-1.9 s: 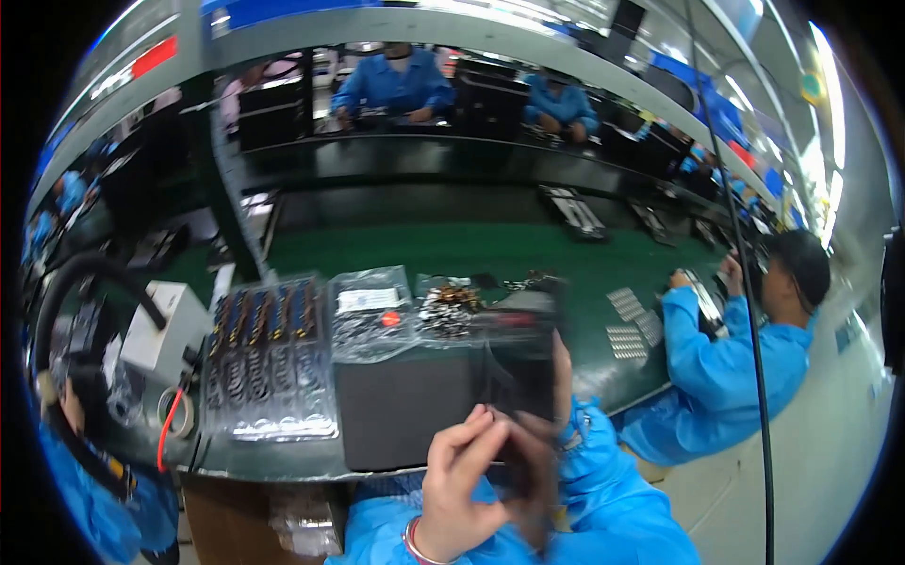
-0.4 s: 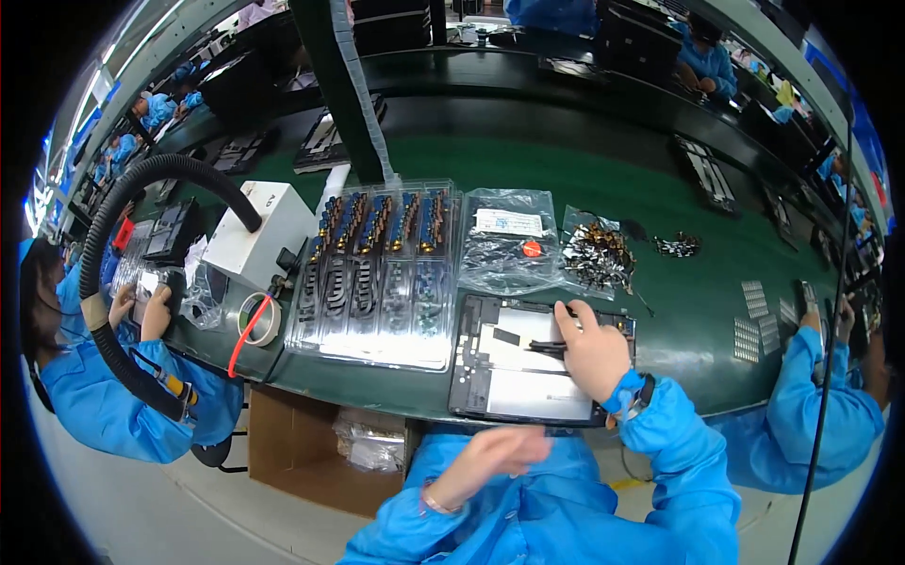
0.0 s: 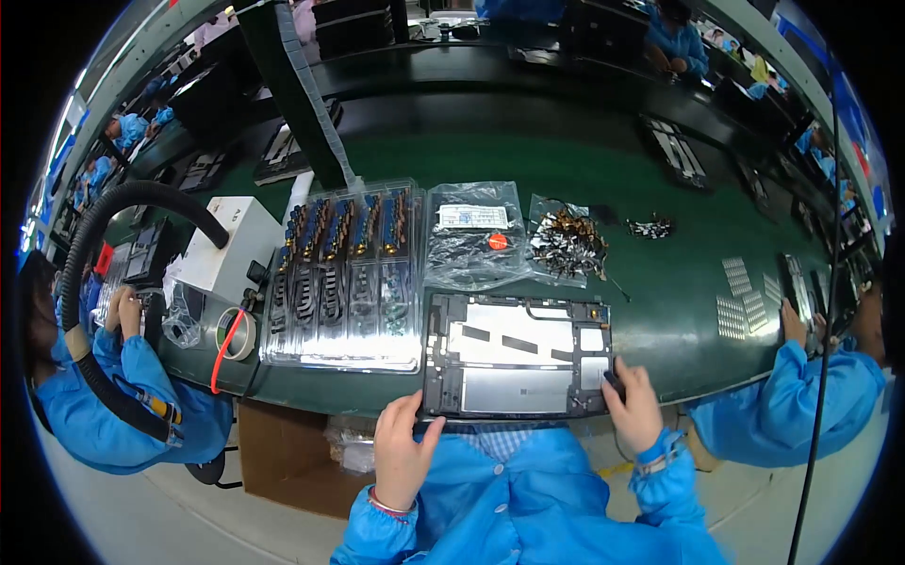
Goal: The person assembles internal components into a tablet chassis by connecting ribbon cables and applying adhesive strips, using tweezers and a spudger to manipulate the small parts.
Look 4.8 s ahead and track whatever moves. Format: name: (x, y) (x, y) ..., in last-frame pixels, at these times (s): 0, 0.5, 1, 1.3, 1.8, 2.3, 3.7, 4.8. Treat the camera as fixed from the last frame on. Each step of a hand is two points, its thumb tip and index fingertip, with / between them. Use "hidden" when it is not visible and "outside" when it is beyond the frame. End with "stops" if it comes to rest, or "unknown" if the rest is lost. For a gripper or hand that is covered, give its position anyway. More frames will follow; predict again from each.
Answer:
black tablet chassis: (518, 356) (508, 184) (504, 131) (374, 138) stops
black tablet chassis: (290, 147) (290, 147) (290, 147) (290, 147) (291, 146) (233, 115) (534, 352) (552, 349)
black tweezers: (615, 383) (608, 234) (592, 150) (594, 140) hidden hidden hidden hidden
left hand: (439, 421)/(419, 400) outside outside (241, 178)/(245, 174) (278, 166)/(274, 185) (257, 131)/(239, 132) (469, 422)/(437, 385) (202, 341)/(179, 318)
right hand: (606, 385)/(616, 355) (665, 224)/(652, 222) (570, 148)/(574, 157) (581, 156)/(574, 147) (606, 320)/(594, 311) (633, 378)/(611, 355) (620, 373)/(626, 348) (636, 378)/(641, 352)

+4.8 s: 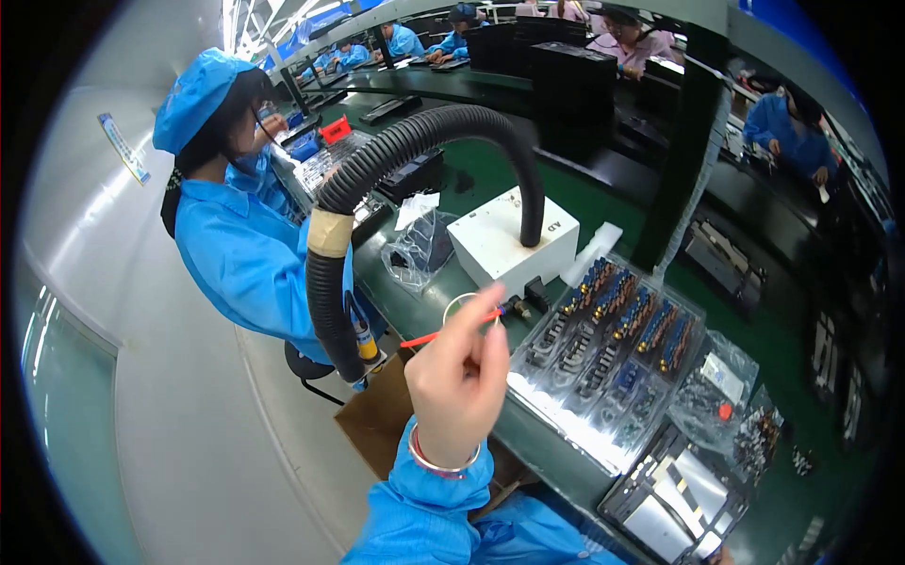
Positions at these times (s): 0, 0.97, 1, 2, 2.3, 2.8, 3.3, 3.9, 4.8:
black tweezers: hidden hidden hidden (723, 434) (722, 431) (727, 523) (704, 550) (684, 564) (416, 392)
left hand: (501, 344)/(496, 308) (591, 510)/(595, 493) (594, 507)/(597, 493) (681, 460)/(689, 436) (681, 461)/(690, 437) (654, 489)/(690, 457) (662, 495)/(702, 484) (643, 505)/(684, 490) (352, 378)/(375, 355)
right hand: outside/(723, 548) outside/(712, 549) outside/(716, 549) (708, 433)/(713, 417) (709, 430)/(713, 417) (706, 523)/(712, 504) (675, 556)/(684, 535) outside/(662, 549) (398, 390)/(396, 384)

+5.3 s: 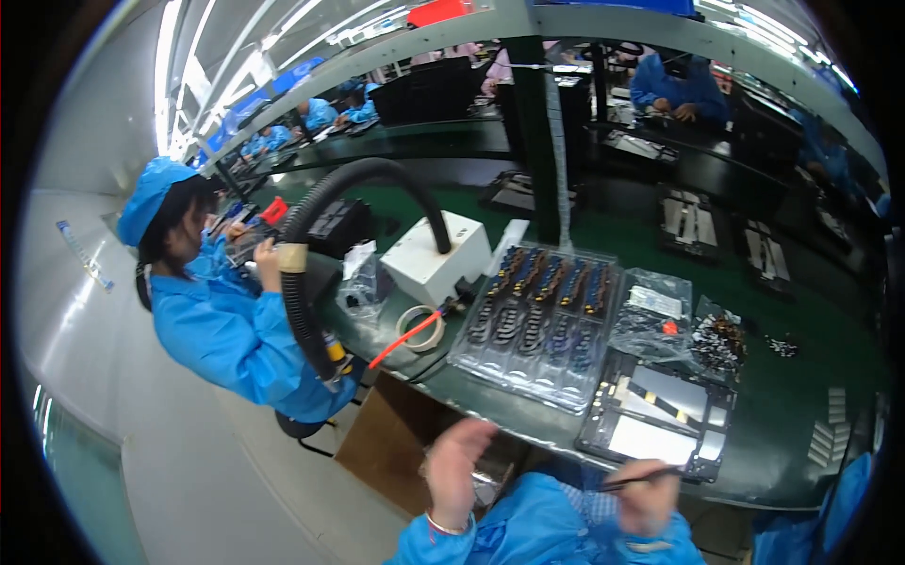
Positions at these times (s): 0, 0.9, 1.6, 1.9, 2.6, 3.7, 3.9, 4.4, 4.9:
black tweezers: (639, 477) (739, 377) (708, 384) (710, 384) (705, 383) (763, 396) (772, 448) (724, 494) (678, 489)
left hand: (458, 447)/(473, 419) (650, 402)/(654, 373) (664, 400)/(676, 372) (664, 394)/(671, 361) (664, 388)/(670, 360) (614, 415)/(631, 381) (535, 295)/(539, 285) (534, 293)/(535, 286) (525, 278)/(529, 261)
right hand: (623, 476)/(621, 466) (718, 383)/(719, 373) (691, 388)/(692, 377) (693, 388)/(693, 377) (692, 388)/(692, 376) (738, 399)/(738, 394) (751, 442)/(748, 441) (710, 486)/(704, 477) (664, 491)/(654, 473)

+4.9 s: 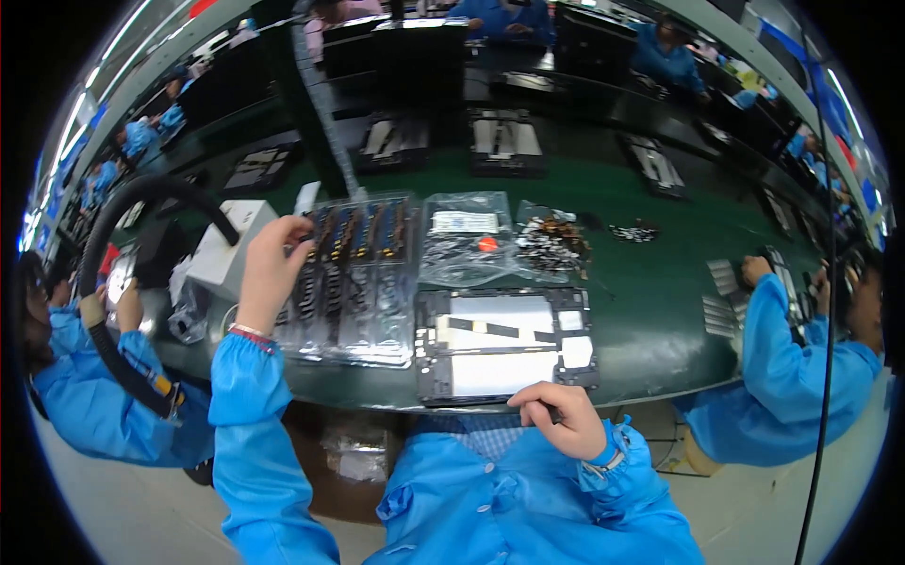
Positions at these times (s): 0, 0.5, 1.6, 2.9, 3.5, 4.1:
black tweezers: (552, 412) (507, 353) (490, 416) (484, 464) (488, 487) (523, 467)
blue circuit board with ribbon cable: (300, 261) (403, 285) (430, 406) (452, 439) (446, 436) (465, 431)
left hand: (306, 243)/(304, 224) (399, 351)/(413, 336) (387, 398)/(388, 385) (426, 441)/(443, 415) (433, 443)/(429, 434) (345, 270)/(341, 268)
right hand: (537, 418)/(514, 404) (468, 367)/(447, 363) (472, 415)/(460, 397) (447, 447)/(448, 431) (445, 456)/(449, 445) (475, 444)/(474, 433)

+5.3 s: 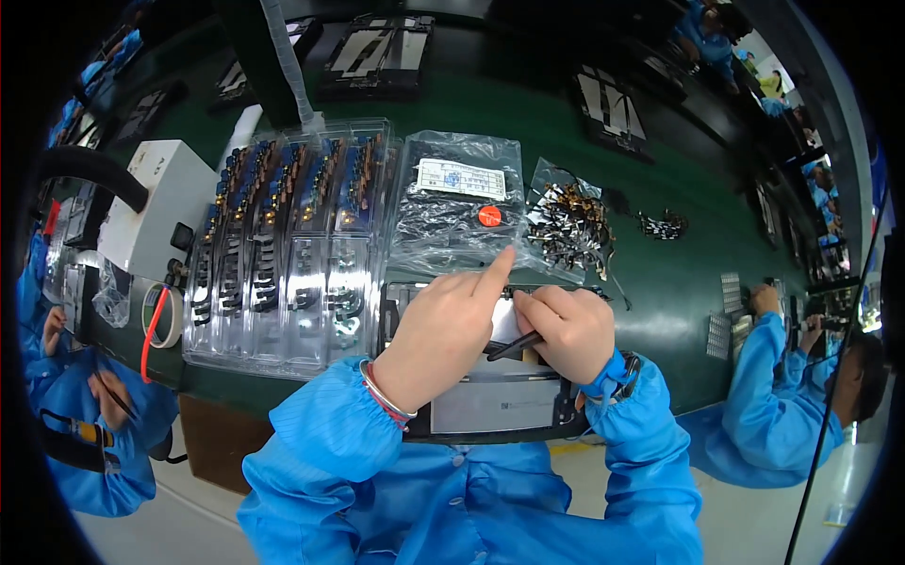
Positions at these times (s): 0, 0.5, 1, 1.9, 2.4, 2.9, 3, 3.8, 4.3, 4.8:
black tablet chassis: (492, 367) (492, 367) (492, 367) (492, 367) (489, 384) (641, 449) (628, 451) (502, 365) (496, 359) (536, 379)
black tweezers: (518, 345) (619, 318) (563, 309) (599, 342) (515, 366) (526, 354) (528, 351) (549, 326) (538, 333) (670, 417)
blue circuit board with ribbon cable: (509, 292) (543, 299) (560, 300) (542, 299) hidden hidden hidden hidden hidden hidden
left hand: (469, 313)/(502, 250) (483, 331)/(523, 277) (472, 338)/(505, 301) (526, 398)/(545, 346) (467, 450)/(486, 430) (584, 509)/(628, 474) (587, 507)/(645, 487) (539, 431)/(541, 403) (416, 459)/(409, 436) (412, 473)/(389, 432)
right hand: (528, 317)/(517, 298) (604, 301)/(602, 279) (596, 310)/(602, 297) (592, 322)/(586, 290) (532, 347)/(513, 316) (636, 364)/(657, 325) (628, 357)/(646, 318) (578, 334)/(553, 290) (559, 334)/(541, 284) (647, 406)/(651, 359)

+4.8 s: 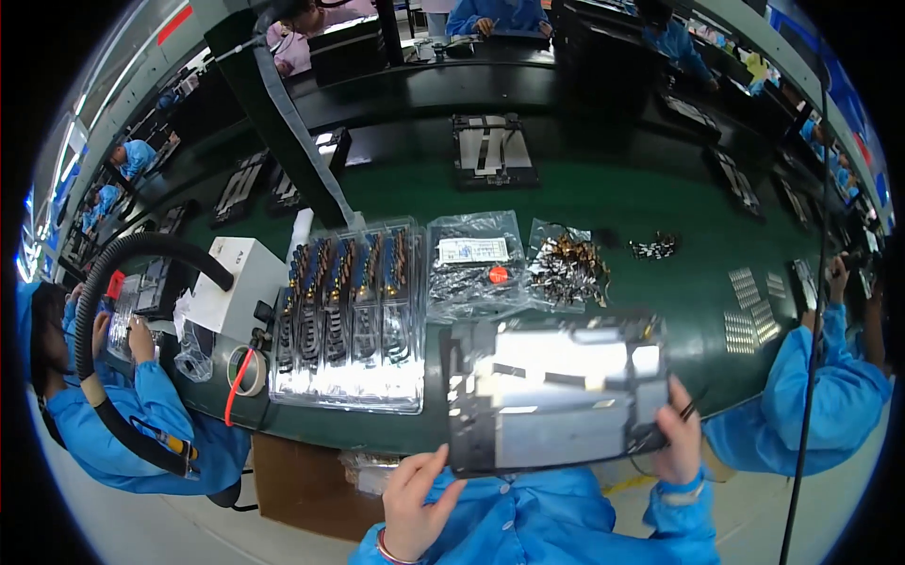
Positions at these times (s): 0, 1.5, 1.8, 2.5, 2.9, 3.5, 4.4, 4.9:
black tablet chassis: (556, 395) (554, 160) stops
black tablet chassis: (314, 165) (277, 183) (236, 152) (509, 418) (544, 396) (531, 399) stops
black tweezers: (686, 411) hidden hidden (656, 368) (650, 385) (522, 294) (514, 299) (516, 301)
left hand: (458, 480)/(437, 442) (275, 188)/(270, 193) (256, 167)/(222, 170) (450, 484)/(404, 417) (500, 470)/(512, 443) (498, 343)/(485, 319) stops
right hand: (659, 404)/(660, 365) (674, 269)/(676, 244) (666, 350)/(663, 332) (622, 389)/(609, 350) (627, 394)/(625, 374) (505, 304)/(500, 291) (497, 309)/(491, 293) (500, 312)/(493, 296)

